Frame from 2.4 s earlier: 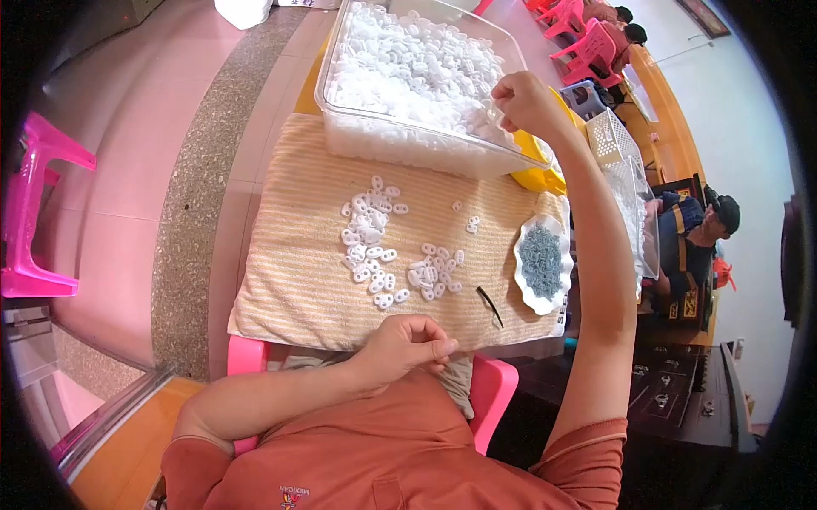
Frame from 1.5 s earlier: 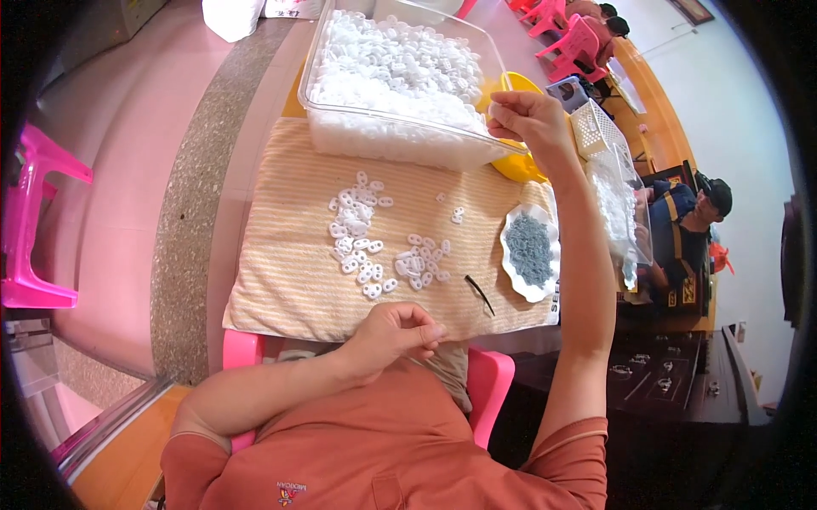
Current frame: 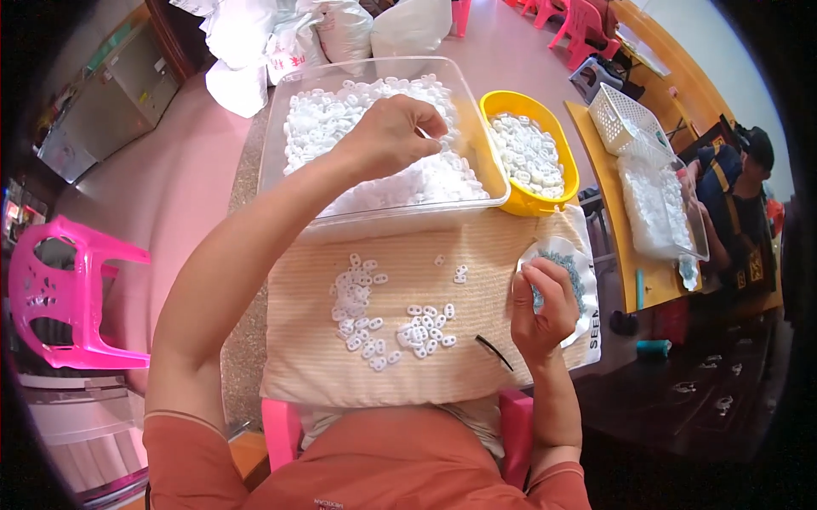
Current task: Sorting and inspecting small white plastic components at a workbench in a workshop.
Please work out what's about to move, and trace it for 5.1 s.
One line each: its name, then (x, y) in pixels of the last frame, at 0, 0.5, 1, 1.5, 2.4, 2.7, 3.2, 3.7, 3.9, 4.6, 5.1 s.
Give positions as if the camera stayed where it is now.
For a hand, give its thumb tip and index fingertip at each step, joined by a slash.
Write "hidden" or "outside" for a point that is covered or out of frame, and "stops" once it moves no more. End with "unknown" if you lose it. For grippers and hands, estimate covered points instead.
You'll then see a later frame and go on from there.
left hand: (436, 144)/(437, 134) (451, 154)/(455, 145) (443, 156)/(446, 152) (465, 135)/(464, 135) (429, 126)/(427, 123) (409, 156)/(413, 150) (407, 220)/(400, 210) (399, 246)/(406, 244) (400, 258)/(405, 252) (395, 256)/(402, 247) (399, 246)/(403, 242)
right hand: (520, 277)/(529, 270) (510, 296)/(517, 291) (505, 294)/(512, 286) (504, 292)/(512, 282) (496, 289)/(502, 286) (487, 294)/(491, 289) (483, 294)/(487, 290) (483, 297)/(486, 290) (485, 293)/(489, 285) (479, 293)/(483, 285) (493, 277)/(495, 273)

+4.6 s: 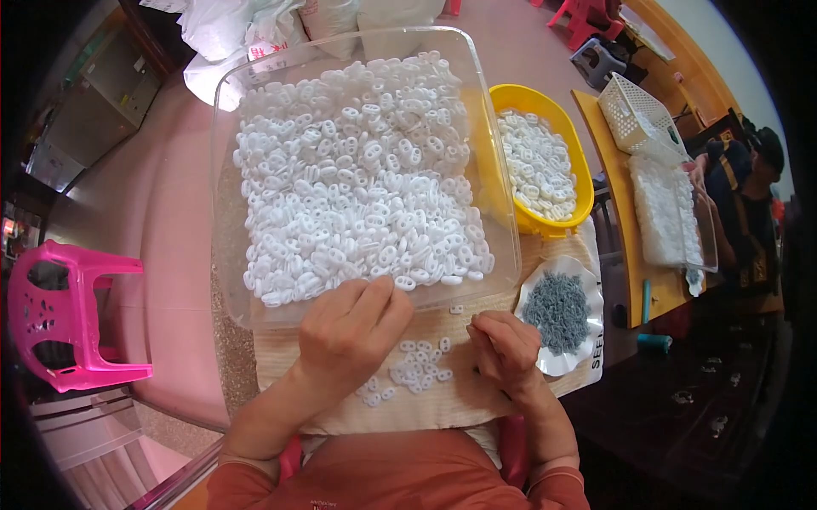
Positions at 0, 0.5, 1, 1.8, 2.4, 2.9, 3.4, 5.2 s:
large clear plastic bin of white parts: (363, 178) (360, 181) (348, 171) (345, 168) (348, 164) (351, 156) (359, 159) (359, 159)
white oval plastic shell: hidden hidden hidden hidden hidden (433, 156) (441, 288) (416, 402)
left hand: (381, 309)/(389, 301) (386, 299)/(390, 297) (388, 289)/(391, 288) (395, 284)/(396, 284) (393, 282)/(393, 282) (392, 271)/(391, 268) (419, 292)/(412, 266) (409, 410)/(413, 403)
right hand: (477, 328)/(482, 323) (493, 320)/(496, 319) (475, 169)/(472, 166) (457, 155)/(457, 158) (456, 156)/(456, 158) (440, 165)/(442, 154) (464, 293)/(449, 268) (426, 407)/(420, 397)

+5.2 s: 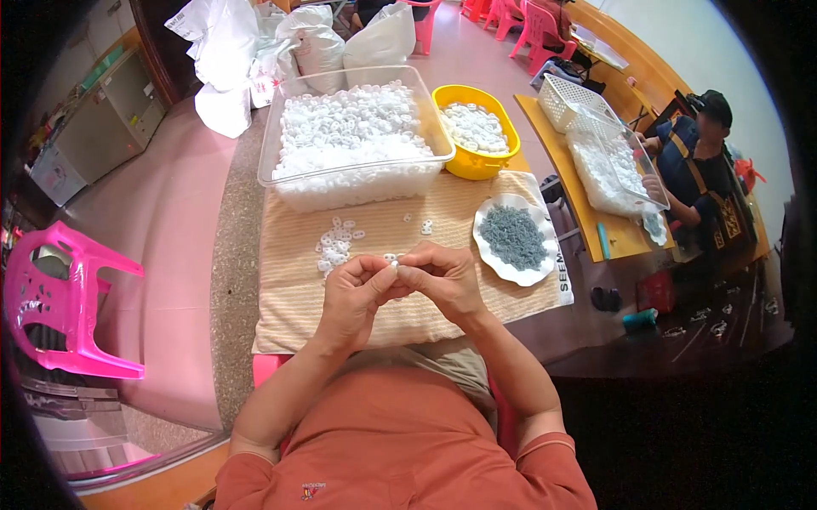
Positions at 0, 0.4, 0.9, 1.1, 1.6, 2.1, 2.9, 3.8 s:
left hand: (388, 269)/(392, 267) (382, 274)/(381, 273) (386, 285)/(386, 281) (383, 287)/(382, 283) (377, 285)/(374, 283) (370, 280)/(367, 278) (377, 284)/(374, 281) (382, 289)/(378, 286)
right hand: (403, 272)/(398, 265) (396, 288)/(387, 265) (410, 280)/(413, 259) (469, 211)/(479, 197) (482, 186)/(485, 179) (441, 263)/(441, 252) (434, 231)/(436, 225) (433, 242)/(437, 236)

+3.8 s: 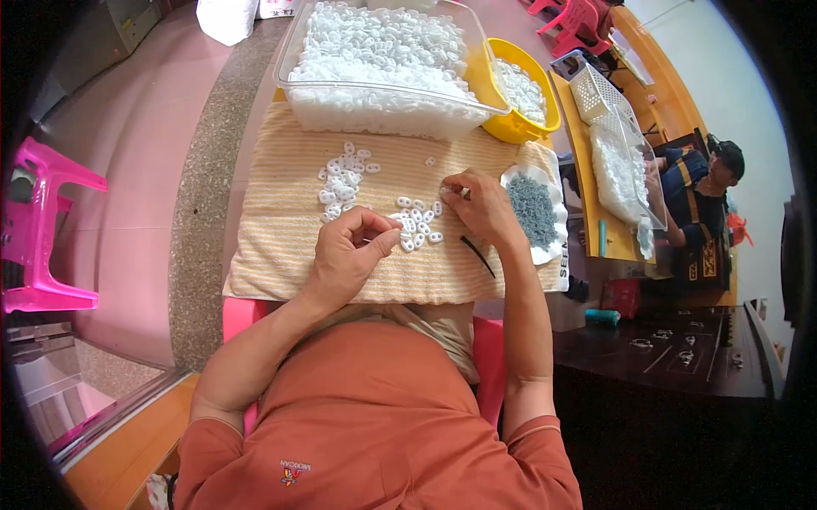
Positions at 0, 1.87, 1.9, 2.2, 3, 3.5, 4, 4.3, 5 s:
small white plastic insert: (444, 190) (460, 191) (461, 190) (410, 245) (414, 265) (421, 277) (429, 285) (433, 290) hidden
left hand: (395, 236)/(390, 233) (399, 241)/(394, 237) (399, 241)/(395, 237) (403, 242)/(403, 236) (406, 253)/(406, 249) (416, 267)/(415, 257) (420, 273)/(419, 266) (424, 284)/(424, 279) (425, 290)/(426, 283)
right hand: (451, 195)/(455, 189) (467, 192)/(466, 183) (466, 193)/(465, 183) (417, 247)/(411, 236) (495, 247)/(503, 235) (508, 240)/(521, 224) (425, 297)/(436, 278) (427, 299)/(438, 283) (538, 233)/(542, 224)

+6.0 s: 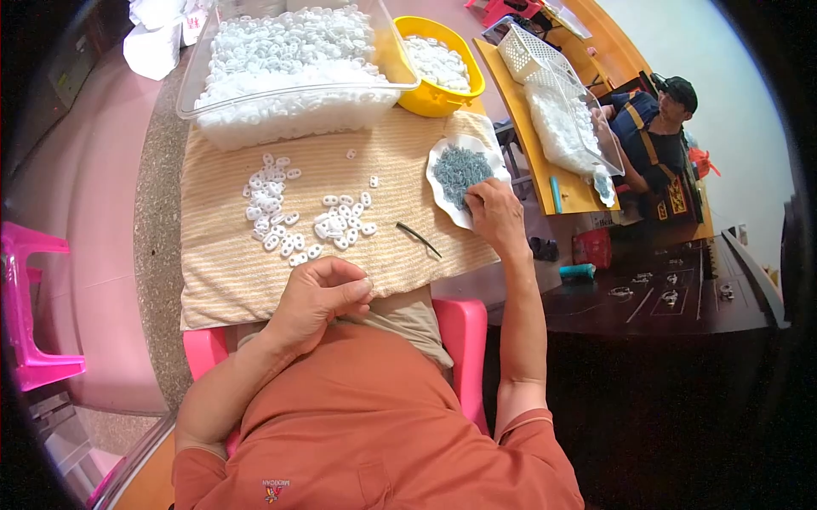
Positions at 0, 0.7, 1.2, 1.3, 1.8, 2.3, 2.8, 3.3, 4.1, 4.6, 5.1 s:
small white plastic insert: hidden hidden hidden hidden hidden (378, 273) (373, 273) (367, 272) stops
tiny grey spring: hidden hidden hidden hidden (439, 217) (381, 268) (372, 273) (367, 265) (364, 264) (362, 263) hidden
right hand: (470, 198)/(472, 194) (466, 196)/(468, 193) (469, 192)/(473, 193) (471, 192)/(474, 193) (449, 217)/(451, 218) (389, 271)/(393, 266) (381, 277)/(383, 270) (374, 271)/(370, 267) (368, 267)/(372, 262) (368, 268)/(367, 267) (364, 271)/(368, 268)

